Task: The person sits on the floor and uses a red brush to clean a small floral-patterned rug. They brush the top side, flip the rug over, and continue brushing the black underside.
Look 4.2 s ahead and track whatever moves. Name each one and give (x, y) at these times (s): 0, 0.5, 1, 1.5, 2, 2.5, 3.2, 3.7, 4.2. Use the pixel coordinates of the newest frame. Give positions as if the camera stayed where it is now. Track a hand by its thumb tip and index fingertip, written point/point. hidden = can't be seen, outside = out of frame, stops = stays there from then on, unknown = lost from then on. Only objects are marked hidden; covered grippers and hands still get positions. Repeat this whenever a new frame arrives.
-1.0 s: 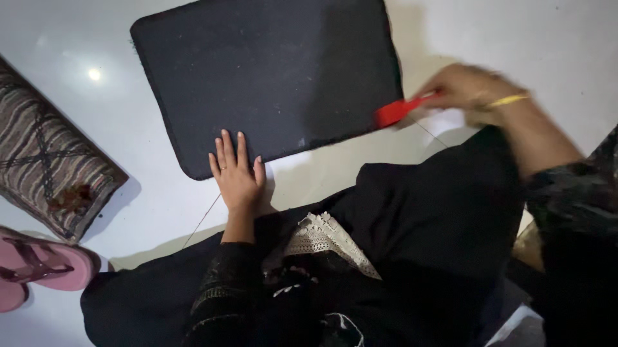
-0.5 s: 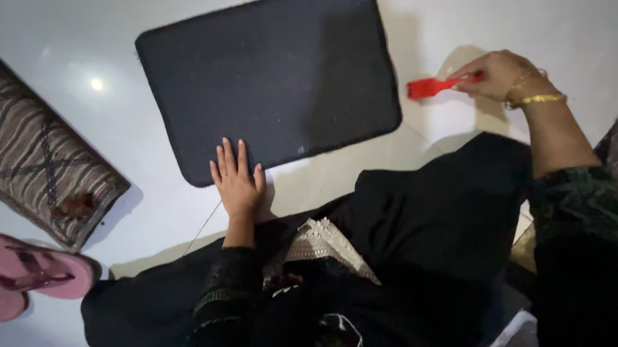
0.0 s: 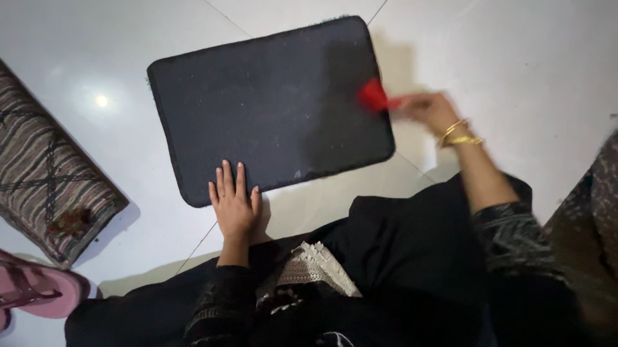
red brush: (384, 100) (439, 54) (223, 154) (176, 121) (170, 103) (173, 44) (195, 195) (192, 235) (176, 138)
left hand: (256, 188)/(239, 164) (254, 189)/(236, 166) (258, 192)/(235, 169) (252, 192)/(225, 168) (254, 190)/(228, 166) (255, 190)/(228, 167) (261, 193)/(240, 171) (265, 189)/(246, 168) (258, 194)/(237, 171)
right hand: (409, 105)/(401, 98) (436, 70)/(436, 65) (249, 160)/(240, 150) (192, 117)/(189, 111) (189, 89)/(189, 82) (187, 52)/(194, 45) (217, 176)/(220, 175) (206, 210)/(205, 206) (201, 137)/(200, 134)

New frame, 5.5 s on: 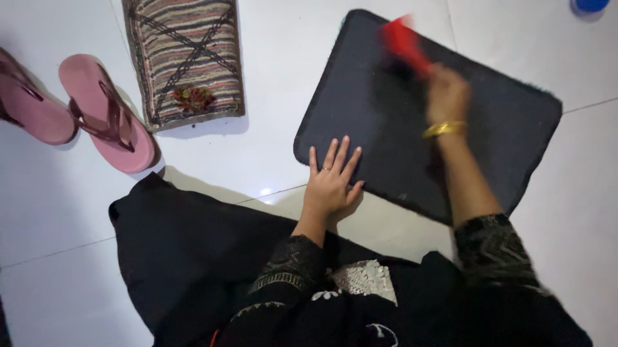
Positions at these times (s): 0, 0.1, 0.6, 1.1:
red brush: (411, 52) (350, 110) (380, 136) hidden
left hand: (360, 184)/(357, 149) (360, 186)/(357, 150) (356, 195)/(354, 161) (352, 195)/(347, 161)
right hand: (424, 71)/(418, 84) (388, 107)/(394, 113) (423, 152)/(417, 159) (510, 177)/(500, 182)

